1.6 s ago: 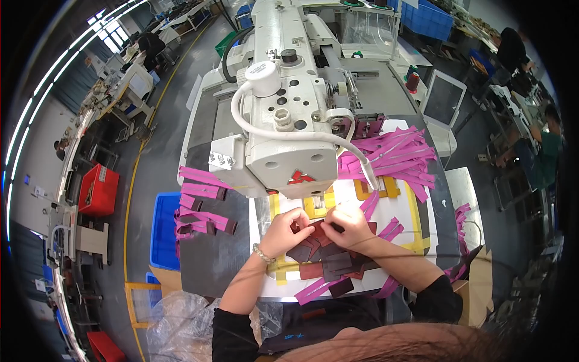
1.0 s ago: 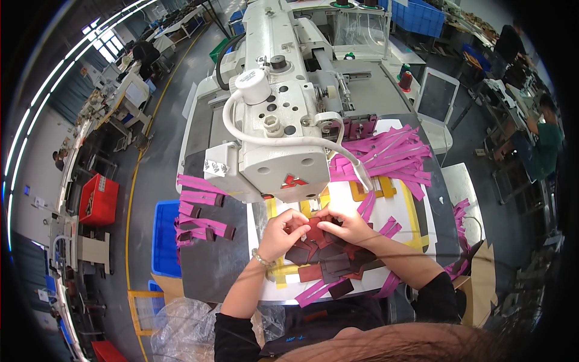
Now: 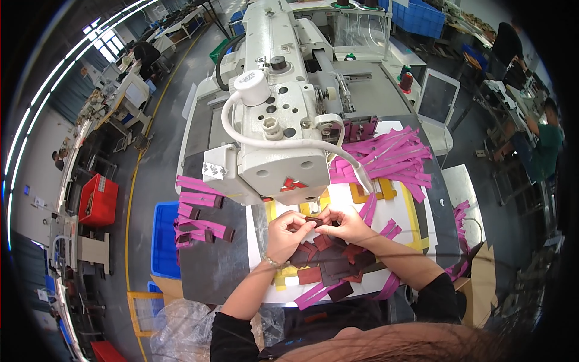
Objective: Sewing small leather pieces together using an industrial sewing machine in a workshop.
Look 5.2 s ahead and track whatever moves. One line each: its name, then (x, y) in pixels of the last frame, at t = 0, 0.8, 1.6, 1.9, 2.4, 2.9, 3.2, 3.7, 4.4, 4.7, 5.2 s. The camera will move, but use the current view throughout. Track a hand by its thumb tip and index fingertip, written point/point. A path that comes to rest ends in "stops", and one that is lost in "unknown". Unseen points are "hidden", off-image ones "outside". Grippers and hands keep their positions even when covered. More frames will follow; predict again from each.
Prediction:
small dark brown leather piece with red underside: (314, 221) (314, 219) (314, 220) (314, 219) (315, 217) (313, 218) (310, 229) (312, 219) (313, 217) (312, 218) (313, 207)
left hand: (312, 223)/(306, 226) (311, 222)/(306, 225) (313, 223)/(307, 226) (311, 222)/(311, 221) (312, 221)/(311, 221) (311, 221)/(307, 226) (310, 234)/(301, 235) (317, 229)/(309, 230) (311, 220)/(306, 229) (309, 222)/(301, 228) (306, 220)/(305, 211)
right hand: (318, 232)/(318, 221) (318, 228)/(320, 224) (319, 226)/(320, 225) (319, 225)/(319, 224) (319, 225)/(318, 223) (318, 222)/(318, 224) (315, 233)/(320, 231) (318, 223)/(321, 226) (317, 224)/(320, 228) (315, 223)/(320, 220) (317, 206)/(324, 207)

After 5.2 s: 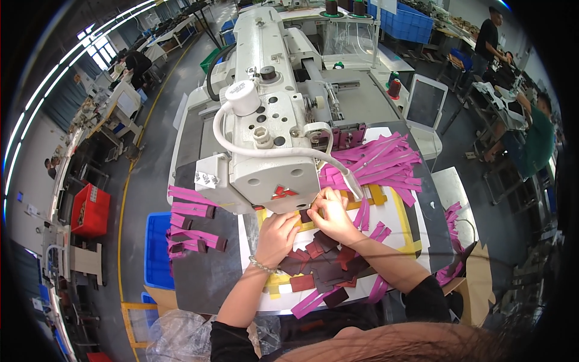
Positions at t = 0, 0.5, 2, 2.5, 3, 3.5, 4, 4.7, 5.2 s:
left hand: (298, 228)/(296, 219) (303, 233)/(304, 220) (300, 233)/(304, 216) (296, 235)/(302, 216) (295, 235)/(302, 217) (297, 237)/(302, 218) (294, 237)/(299, 218) (366, 312)/(360, 311) (334, 330)/(344, 321)
right hand: (309, 213)/(316, 214) (309, 212)/(316, 213) (327, 223)/(315, 214) (327, 224)/(317, 218) (327, 224)/(315, 219) (322, 221)/(317, 218) stops

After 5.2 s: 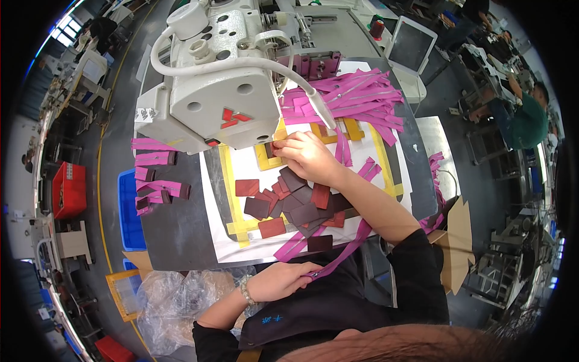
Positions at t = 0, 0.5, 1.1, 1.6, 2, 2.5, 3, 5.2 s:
pink zipper: (351, 247) (364, 241) (309, 159) (314, 141) (313, 142) (303, 143) (314, 142) hidden
left hand: (311, 281)/(321, 270) (325, 283)/(328, 277) (277, 176)/(275, 163) (270, 175)/(268, 171) (268, 174)/(266, 170) (274, 184)/(274, 174) (291, 199)/(289, 171) (296, 210)/(289, 183)
right hand: (287, 158)/(278, 153) (285, 162)/(277, 157) (299, 158)/(302, 161) (312, 136)/(317, 133) (291, 132)/(293, 117) (296, 154)/(289, 136) (314, 155)/(298, 150) (315, 163)/(301, 154)

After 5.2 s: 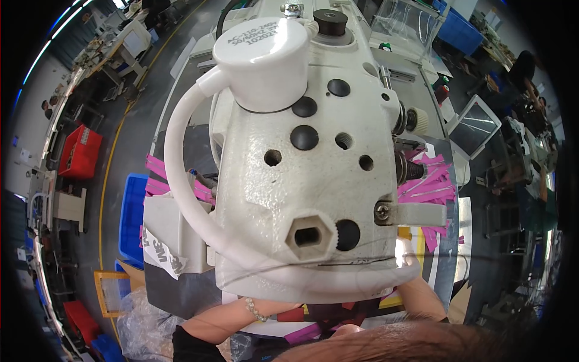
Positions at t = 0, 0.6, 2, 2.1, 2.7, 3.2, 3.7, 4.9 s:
left hand: (320, 300)/(320, 267) (318, 290)/(317, 272) (319, 291)/(316, 269) (325, 287)/(325, 262) (323, 285)/(327, 258) (325, 286)/(327, 258) (324, 286)/(326, 258) (326, 284)/(327, 253)
right hand: (355, 257)/(344, 244) (349, 265)/(343, 246) (351, 254)/(345, 243) (348, 256)/(343, 246) (356, 249)/(351, 238) (366, 247)/(356, 241) (359, 249)/(352, 241) (353, 253)/(345, 248)

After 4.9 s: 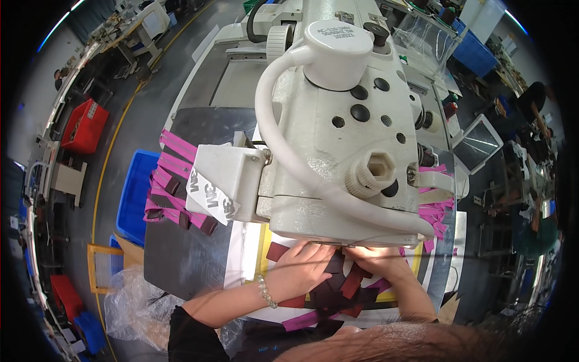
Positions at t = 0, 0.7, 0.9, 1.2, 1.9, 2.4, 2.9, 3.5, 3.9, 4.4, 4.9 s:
left hand: (327, 277)/(332, 247) (299, 258)/(307, 248) (301, 250)/(306, 242) (300, 248)/(304, 239) (306, 241)/(317, 227) (306, 242)/(309, 220) (307, 238)/(316, 220) (306, 238)/(315, 221) (303, 238)/(312, 220) (292, 224)/(288, 201) (296, 223)/(292, 202)
right hand: (355, 249)/(348, 243) (350, 251)/(342, 239) (349, 248)/(342, 238) (349, 245)/(343, 240) (338, 241)/(327, 227) (334, 240)/(328, 225) (336, 241)/(329, 227) (333, 241)/(327, 226) (333, 242)/(327, 225) (336, 236)/(334, 230) (344, 236)/(341, 230)

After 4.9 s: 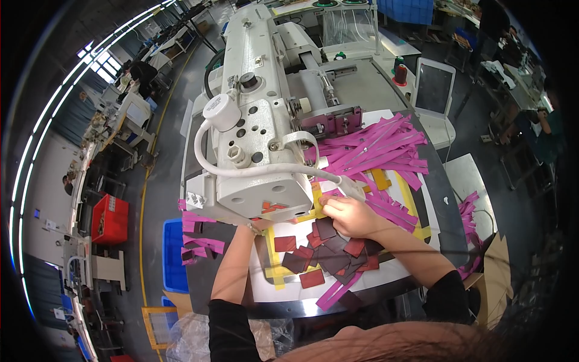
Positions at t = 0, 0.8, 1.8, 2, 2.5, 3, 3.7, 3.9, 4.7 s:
small dark brown leather piece with red underside: hidden (309, 213) (309, 213) (309, 213) (311, 212) (335, 217) (313, 248) (286, 244) (281, 224)
pink zipper: (369, 199) (367, 203) (367, 195) (372, 196) (375, 201) (386, 222) (370, 235) (342, 255) (235, 215)
left hand: (299, 223)/(292, 210) (302, 233)/(291, 203) (305, 223)/(295, 216) (301, 218)/(295, 216) (300, 217)/(297, 216) (304, 222)/(304, 216) (318, 236)/(300, 229) (310, 241)/(290, 228) (195, 209)/(195, 203)
right hand: (339, 216)/(331, 212) (335, 230)/(333, 223) (342, 218)/(336, 202) (341, 207)/(335, 200) (339, 210)/(321, 204) (361, 218)/(341, 216) (333, 256)/(318, 258) (325, 267)/(306, 272) (324, 249)/(316, 245)

